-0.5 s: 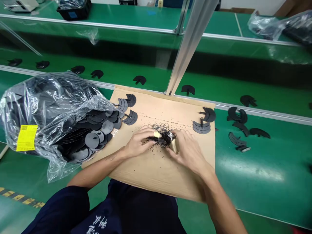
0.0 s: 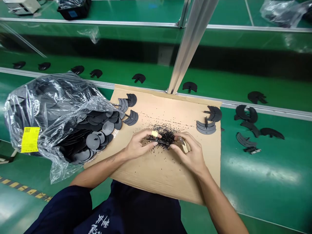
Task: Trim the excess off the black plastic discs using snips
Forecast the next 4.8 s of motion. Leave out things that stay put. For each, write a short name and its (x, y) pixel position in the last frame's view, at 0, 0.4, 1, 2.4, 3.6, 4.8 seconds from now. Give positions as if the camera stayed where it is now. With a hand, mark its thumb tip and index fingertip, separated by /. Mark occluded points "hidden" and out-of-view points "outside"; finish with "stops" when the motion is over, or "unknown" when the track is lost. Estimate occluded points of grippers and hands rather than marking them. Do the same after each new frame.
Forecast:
snips with cream handles: (183, 144) (175, 157) (171, 157) (182, 147) (170, 151) (175, 146)
black plastic disc: (153, 139) (155, 150) (151, 156) (158, 145) (161, 152) (132, 85)
left hand: (157, 142)/(159, 137) (153, 143)/(161, 147) (159, 155)/(160, 155) (156, 144)/(161, 140) (159, 152)/(163, 148) (132, 91)/(132, 82)
right hand: (171, 143)/(172, 135) (171, 150)/(165, 151) (166, 153)/(162, 153) (176, 144)/(172, 140) (168, 143)/(169, 146) (171, 142)/(173, 136)

